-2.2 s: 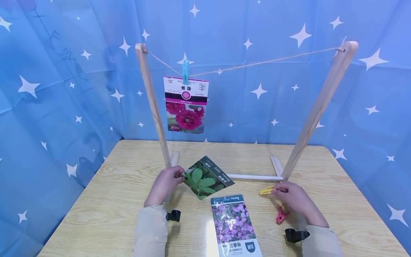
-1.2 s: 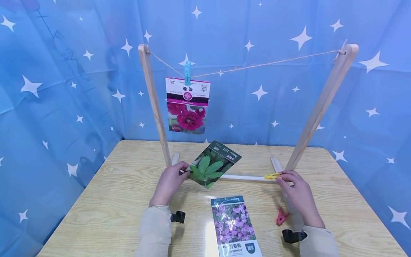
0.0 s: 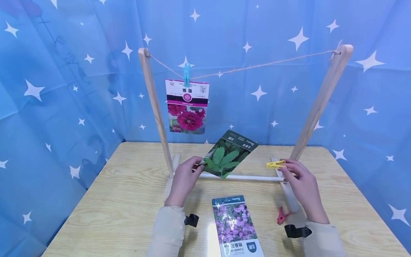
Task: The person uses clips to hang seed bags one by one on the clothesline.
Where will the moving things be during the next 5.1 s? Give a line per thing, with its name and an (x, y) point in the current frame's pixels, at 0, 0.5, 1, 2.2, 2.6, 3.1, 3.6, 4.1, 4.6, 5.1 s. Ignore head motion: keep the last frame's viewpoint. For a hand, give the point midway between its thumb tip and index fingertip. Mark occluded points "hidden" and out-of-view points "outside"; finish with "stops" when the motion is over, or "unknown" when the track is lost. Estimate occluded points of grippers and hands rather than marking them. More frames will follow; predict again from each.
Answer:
green leaf seed packet: (228, 153) (231, 149) (230, 142) (227, 123) (226, 121) stops
yellow clothespin: (276, 165) (279, 152) (286, 134) (269, 104) (264, 94) (257, 77) (253, 65) (248, 65) (242, 69) (237, 76)
left hand: (209, 164) (212, 160) (212, 156) (214, 143) (212, 141) stops
right hand: (287, 167) (291, 156) (297, 139) (282, 107) (277, 96) (270, 78) (267, 61) (261, 59) (255, 64) (248, 70)

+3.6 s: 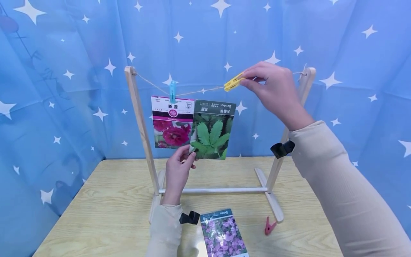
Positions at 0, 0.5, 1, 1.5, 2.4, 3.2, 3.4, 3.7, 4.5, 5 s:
yellow clothespin: (234, 82) (230, 82) (225, 86) (220, 92) (219, 99) (218, 95) stops
left hand: (199, 150) (201, 150) (200, 151) (199, 151) (202, 152) (198, 150) (196, 150) (192, 151) (203, 159) (207, 169)
right hand: (246, 79) (241, 77) (235, 81) (230, 87) (224, 94) (223, 90) (223, 90) (230, 98) (254, 126) (259, 147)

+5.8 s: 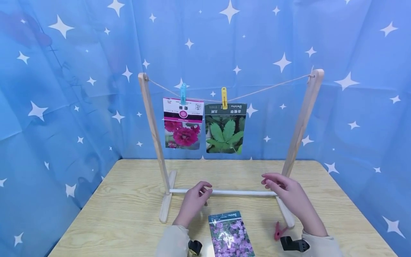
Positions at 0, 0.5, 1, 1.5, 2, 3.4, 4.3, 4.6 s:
purple flower seed packet: (231, 238) (231, 238) (231, 238) (231, 238) (233, 238) (223, 235) (228, 232) (228, 232)
red clothespin: (278, 232) (278, 232) (278, 232) (278, 232) (278, 232) (267, 217) (261, 213) (260, 213)
left hand: (218, 189) (226, 199) (227, 203) (230, 206) (228, 209) (218, 210) stops
right hand: (270, 178) (272, 190) (274, 195) (278, 201) (279, 206) (273, 214) (269, 214) (268, 213)

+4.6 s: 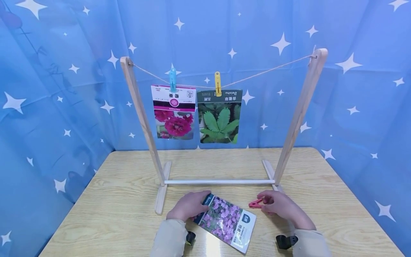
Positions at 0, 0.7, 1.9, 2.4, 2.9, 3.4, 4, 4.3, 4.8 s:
red clothespin: (257, 203) (256, 202) (256, 197) (256, 195) (256, 194) (256, 194) (255, 197) (257, 191) (258, 188)
left hand: (216, 200) (214, 205) (212, 208) (212, 207) (212, 207) (213, 205) (212, 208) stops
right hand: (264, 203) (263, 204) (263, 199) (264, 198) (264, 196) (264, 197) (264, 198) (268, 194) (268, 192)

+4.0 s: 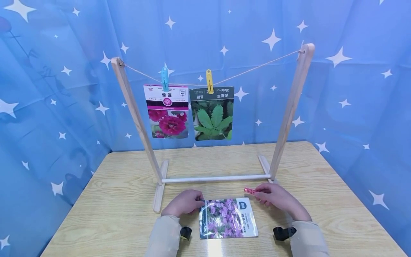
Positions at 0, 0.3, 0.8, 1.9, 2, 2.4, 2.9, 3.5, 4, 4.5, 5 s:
purple flower seed packet: (228, 218) (226, 220) (224, 221) (226, 206) (226, 204) (229, 192) (226, 182) (229, 181) (228, 178) (228, 175) (228, 166)
red clothespin: (251, 192) (253, 186) (254, 183) (260, 178) (261, 176) (266, 172) (267, 172) (267, 173) (268, 173) (266, 175) (264, 177)
left hand: (209, 204) (209, 206) (208, 205) (208, 193) (208, 192) (209, 185) (209, 180) (208, 184) (208, 185) (208, 184) (209, 179)
right hand: (260, 193) (263, 189) (264, 186) (270, 179) (271, 177) (277, 172) (279, 173) (278, 173) (279, 174) (278, 175) (274, 179)

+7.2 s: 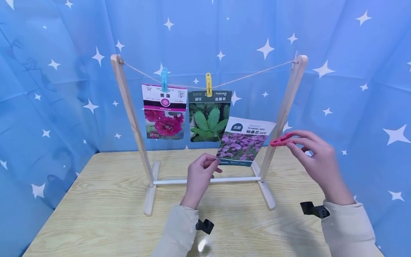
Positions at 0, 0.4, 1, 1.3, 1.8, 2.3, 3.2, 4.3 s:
purple flower seed packet: (244, 141) (243, 136) (246, 125) (251, 120) (255, 116) (258, 117) (251, 114) (254, 114)
red clothespin: (282, 141) (288, 129) (270, 113) (269, 94) (268, 75) (269, 69) (266, 72) (262, 80)
left hand: (224, 160) (226, 156) (229, 146) (234, 142) (238, 139) (240, 139) (238, 137) (241, 138)
right hand: (292, 145) (297, 135) (282, 117) (281, 101) (278, 74) (281, 60) (274, 62) (269, 72)

